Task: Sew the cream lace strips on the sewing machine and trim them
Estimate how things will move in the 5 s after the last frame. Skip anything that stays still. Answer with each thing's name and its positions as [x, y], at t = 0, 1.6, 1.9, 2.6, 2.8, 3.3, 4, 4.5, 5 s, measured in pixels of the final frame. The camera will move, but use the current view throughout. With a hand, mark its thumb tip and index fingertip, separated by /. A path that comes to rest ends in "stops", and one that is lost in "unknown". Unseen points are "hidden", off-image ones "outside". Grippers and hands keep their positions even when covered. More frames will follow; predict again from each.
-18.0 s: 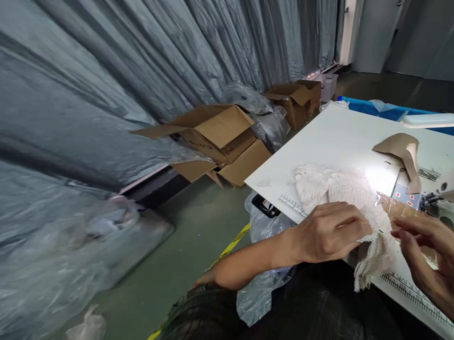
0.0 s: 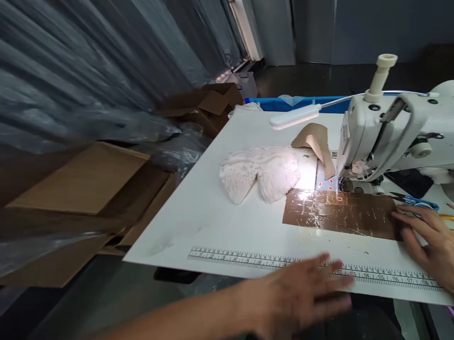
single cream lace piece: hidden hidden [272, 176] [292, 210] [323, 231] [345, 240] [337, 250] [365, 270] [343, 251]
left hand: outside/[352, 295] [229, 159]/[233, 162] [261, 183]/[269, 184] [280, 156]/[275, 144] [275, 154]/[272, 146] [336, 233]/[337, 223] [334, 216]/[329, 205] [290, 304]/[265, 329] [325, 241]/[342, 216]

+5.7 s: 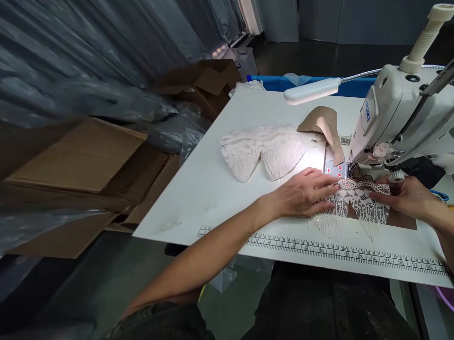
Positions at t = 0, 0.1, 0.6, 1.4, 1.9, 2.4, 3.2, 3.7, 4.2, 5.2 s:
single cream lace piece: [351, 203] [352, 204] [333, 206] [331, 202] [331, 204] [329, 203] [329, 202] [329, 202] [332, 203] [335, 201]
left hand: [337, 205]/[338, 193] [333, 191]/[330, 192] [335, 200]/[330, 180] [330, 190]/[325, 175] [328, 194]/[326, 178] [326, 193]/[324, 178] [328, 195]/[324, 179] [324, 192]/[324, 177] [331, 189]/[331, 185] [341, 187]/[342, 177]

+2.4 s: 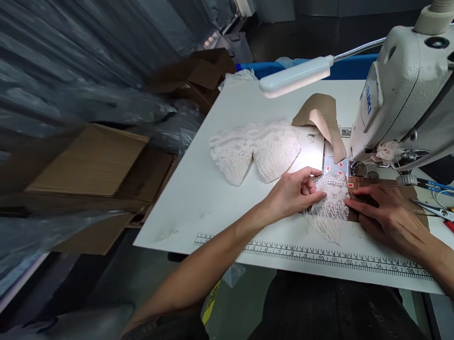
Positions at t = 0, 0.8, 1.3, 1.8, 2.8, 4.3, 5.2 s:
single cream lace piece: [328, 205] [329, 205] [329, 205] [332, 207] [335, 203] [339, 199] [343, 190]
left hand: [325, 195]/[323, 177] [327, 197]/[323, 179] [322, 194]/[323, 177] [330, 192]/[330, 187] [342, 188]/[344, 175] [346, 190]/[345, 185] [349, 179]/[346, 167]
right hand: [358, 210]/[343, 203] [359, 210]/[342, 202] [358, 208]/[342, 202] [358, 208]/[342, 204] [362, 198]/[345, 188] [361, 197]/[347, 187] [366, 190]/[356, 174]

